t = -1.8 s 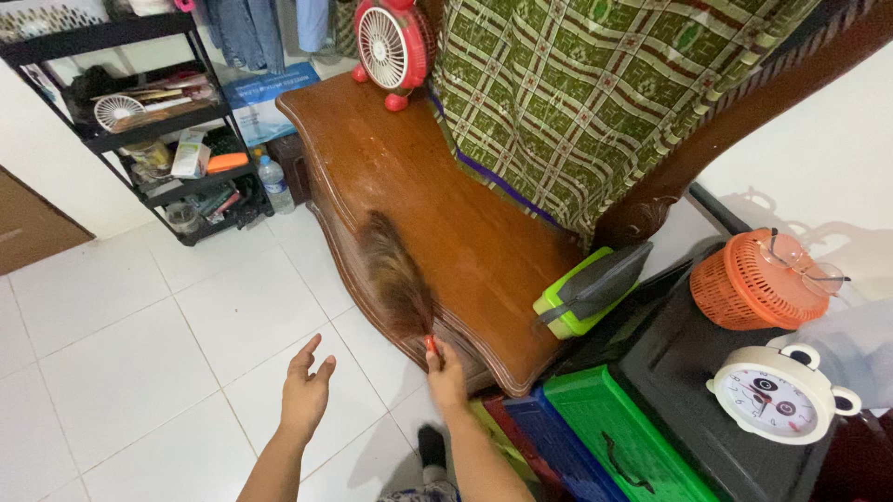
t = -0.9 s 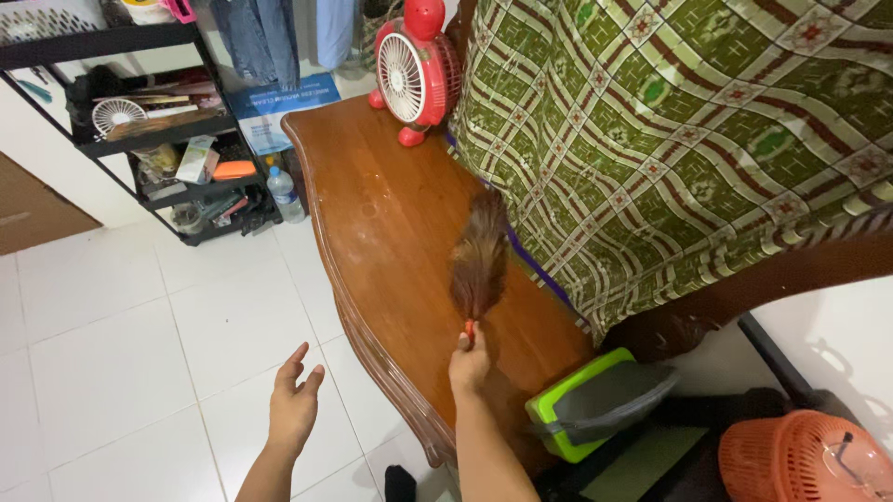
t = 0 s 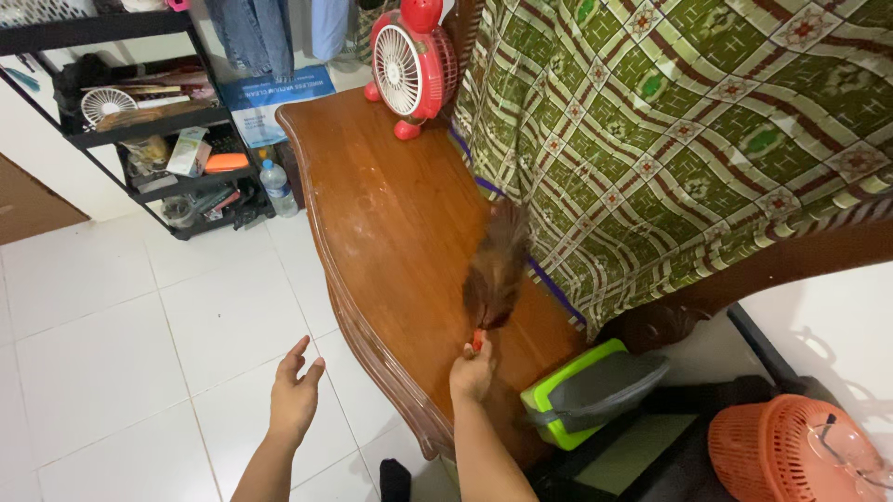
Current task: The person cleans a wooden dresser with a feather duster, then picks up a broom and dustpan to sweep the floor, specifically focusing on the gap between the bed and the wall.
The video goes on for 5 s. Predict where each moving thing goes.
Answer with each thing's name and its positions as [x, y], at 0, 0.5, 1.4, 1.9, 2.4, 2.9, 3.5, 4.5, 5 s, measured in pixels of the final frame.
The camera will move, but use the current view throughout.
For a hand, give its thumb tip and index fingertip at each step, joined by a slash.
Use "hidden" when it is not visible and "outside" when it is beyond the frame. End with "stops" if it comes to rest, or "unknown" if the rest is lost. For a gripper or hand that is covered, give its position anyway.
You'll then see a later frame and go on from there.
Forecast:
brown feather duster with red handle: [495, 279] [478, 287] [425, 245] [386, 213] [394, 197] stops
small pale yellow hair claw clip: [465, 203] [465, 203] [465, 203] [465, 203] [465, 203] [462, 208] [362, 185] outside outside
left hand: [320, 360]/[307, 339] [326, 367]/[312, 345] [321, 323]/[307, 303] [288, 274]/[278, 255] [349, 233]/[337, 218] [377, 223]/[364, 208] [356, 197]/[346, 187] outside outside
right hand: [469, 348]/[483, 337] [461, 361]/[478, 346] [425, 303]/[430, 291] [405, 275]/[413, 262] [445, 226]/[455, 216] [451, 218]/[462, 215] [376, 197]/[376, 198] [1, 247]/outside outside

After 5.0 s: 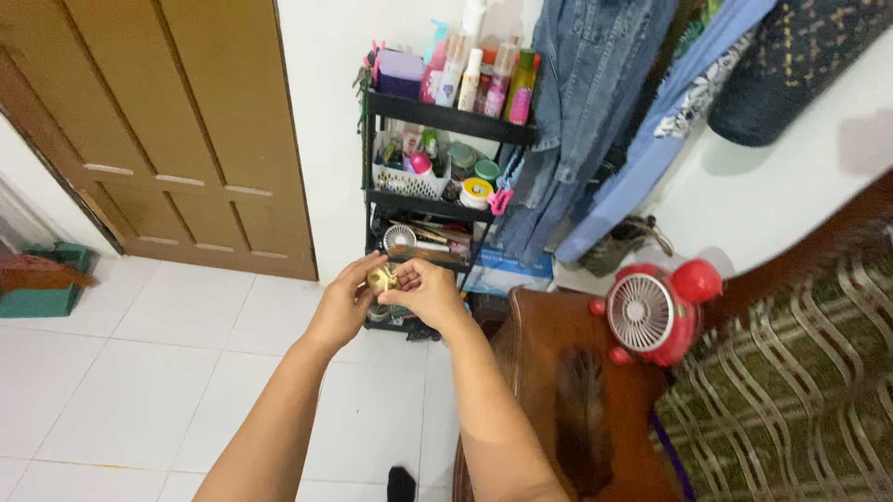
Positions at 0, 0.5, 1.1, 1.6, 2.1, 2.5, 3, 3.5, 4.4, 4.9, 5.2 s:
brown feather duster with red handle: [585, 432] [585, 432] [585, 432] [585, 432] [585, 432] [585, 432] [585, 432] [623, 446] [560, 350] [522, 353] [555, 378]
small pale yellow hair claw clip: [381, 280] [399, 199] [291, 169] [291, 169] [291, 169] hidden hidden hidden hidden hidden hidden
left hand: [375, 290]/[383, 258] [394, 216]/[387, 196] [362, 178]/[354, 186] [342, 216]/[325, 202] [307, 248]/[280, 226] [378, 314]/[366, 282] [475, 396]/[466, 358] [521, 447]/[500, 410] [494, 417]/[470, 383] [478, 424]/[451, 391] [477, 443]/[449, 410]
right hand: [382, 299]/[395, 279] [397, 217]/[407, 206] [385, 192]/[394, 197] [370, 222]/[388, 192] [352, 254]/[373, 219] [425, 347]/[452, 325] [551, 484]/[586, 484] outside [575, 406]/[576, 403] [561, 419]/[557, 412] [565, 446]/[566, 435]

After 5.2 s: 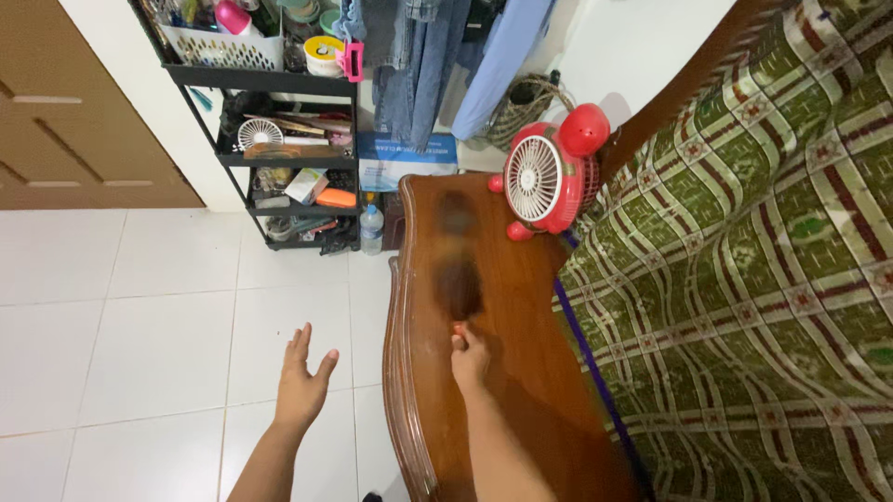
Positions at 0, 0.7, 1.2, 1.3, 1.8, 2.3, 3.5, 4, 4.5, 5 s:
brown feather duster with red handle: [456, 271] [379, 384] [392, 413] [399, 419] [399, 407] [410, 337] [407, 243] [399, 321] [386, 399] [392, 381]
left hand: [337, 354]/[306, 325] [300, 467]/[275, 424] outside/[246, 494] outside/[241, 501] outside/[217, 500] [248, 450]/[220, 409] [286, 345]/[256, 323] [266, 415]/[238, 383] outside/[234, 465] [248, 501]/[223, 455]
right hand: [461, 335]/[464, 325] [419, 457]/[420, 452] outside outside outside/[394, 483] [383, 419]/[393, 403] [408, 301]/[415, 288] [382, 408]/[401, 384] outside/[380, 481] [361, 482]/[378, 459]

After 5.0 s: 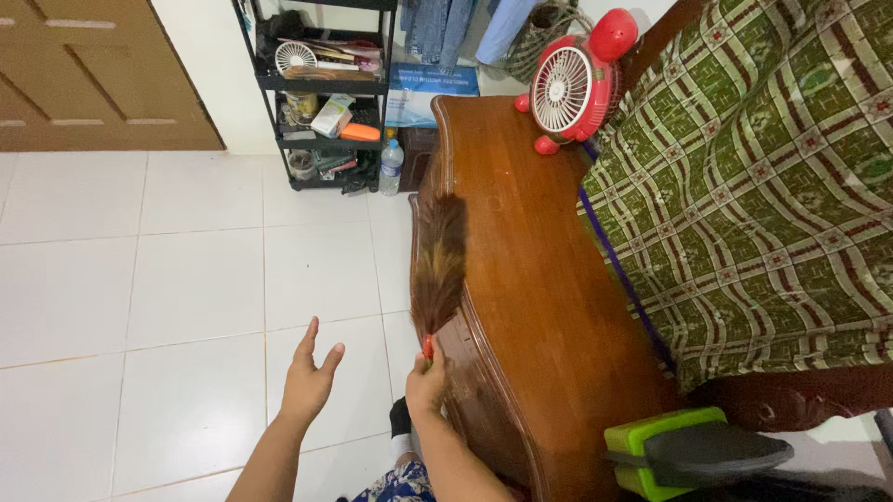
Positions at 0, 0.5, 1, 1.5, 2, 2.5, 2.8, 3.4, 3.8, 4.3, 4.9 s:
brown feather duster with red handle: [438, 276] [438, 261] [446, 228] [429, 183] [437, 163] [475, 155] [497, 204] [508, 314] [502, 344] [477, 375] [542, 389]
left hand: [342, 345]/[312, 317] [341, 327]/[310, 301] [362, 290]/[334, 269] [360, 252]/[329, 238] [371, 220]/[340, 207] [369, 225]/[339, 212] [375, 247]/[347, 226] [337, 351]/[313, 316] [380, 383]/[358, 343] [441, 434]/[420, 389] [427, 450]/[401, 407]
right hand: [419, 355]/[431, 337] [426, 332]/[435, 315] [437, 300]/[448, 285] [431, 252]/[439, 241] [449, 225]/[454, 213] [476, 213]/[477, 196] [477, 267]/[481, 250] [468, 375]/[482, 359] [476, 430]/[491, 414] [485, 481]/[501, 460] [510, 477]/[531, 457]

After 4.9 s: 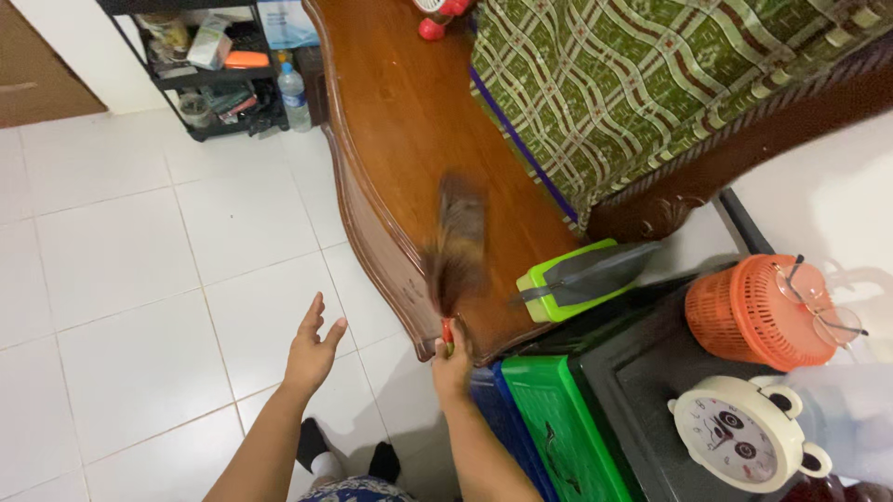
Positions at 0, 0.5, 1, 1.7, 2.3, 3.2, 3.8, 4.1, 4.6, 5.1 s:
brown feather duster with red handle: [455, 259] [363, 258] [410, 210] [341, 155] [343, 99] [326, 86] [385, 79] [435, 108] [401, 147] [359, 182]
left hand: [344, 321]/[317, 294] [322, 317]/[293, 289] [263, 270]/[234, 243] [272, 199]/[240, 182] [279, 165]/[245, 156] [279, 161]/[248, 155] [267, 158]/[236, 151] [274, 176]/[244, 167] [268, 212]/[240, 197] [266, 241]/[239, 219]
right hand: [438, 339]/[454, 319] [408, 325]/[413, 302] [400, 290]/[416, 270] [372, 230]/[376, 210] [374, 167]/[374, 153] [378, 133]/[371, 116] [394, 149]/[394, 129] [414, 176]/[424, 164] [400, 222]/[407, 208] [383, 254]/[393, 237]

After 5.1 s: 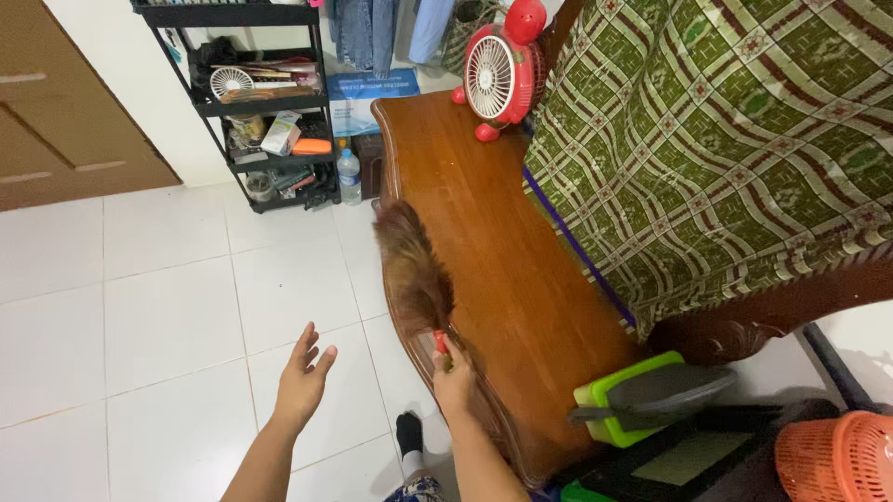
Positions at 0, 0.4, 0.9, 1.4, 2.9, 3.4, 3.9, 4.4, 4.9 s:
brown feather duster with red handle: [417, 280] [419, 261] [443, 231] [443, 204] [408, 163] [418, 198] [409, 202] [398, 182] [386, 137]
left hand: [334, 349]/[309, 323] [340, 334]/[315, 311] [357, 293]/[332, 276] [355, 276]/[329, 265] [332, 255]/[307, 247] [287, 249]/[264, 239] [278, 259]/[257, 249] [287, 236]/[265, 230] [297, 208]/[273, 205]
right hand: [437, 353]/[447, 336] [436, 338]/[446, 329] [462, 301]/[464, 300] [461, 270]/[469, 265] [424, 237]/[435, 224] [425, 270]/[436, 261] [419, 268]/[429, 259] [410, 244]/[419, 233] [403, 190]/[411, 181]

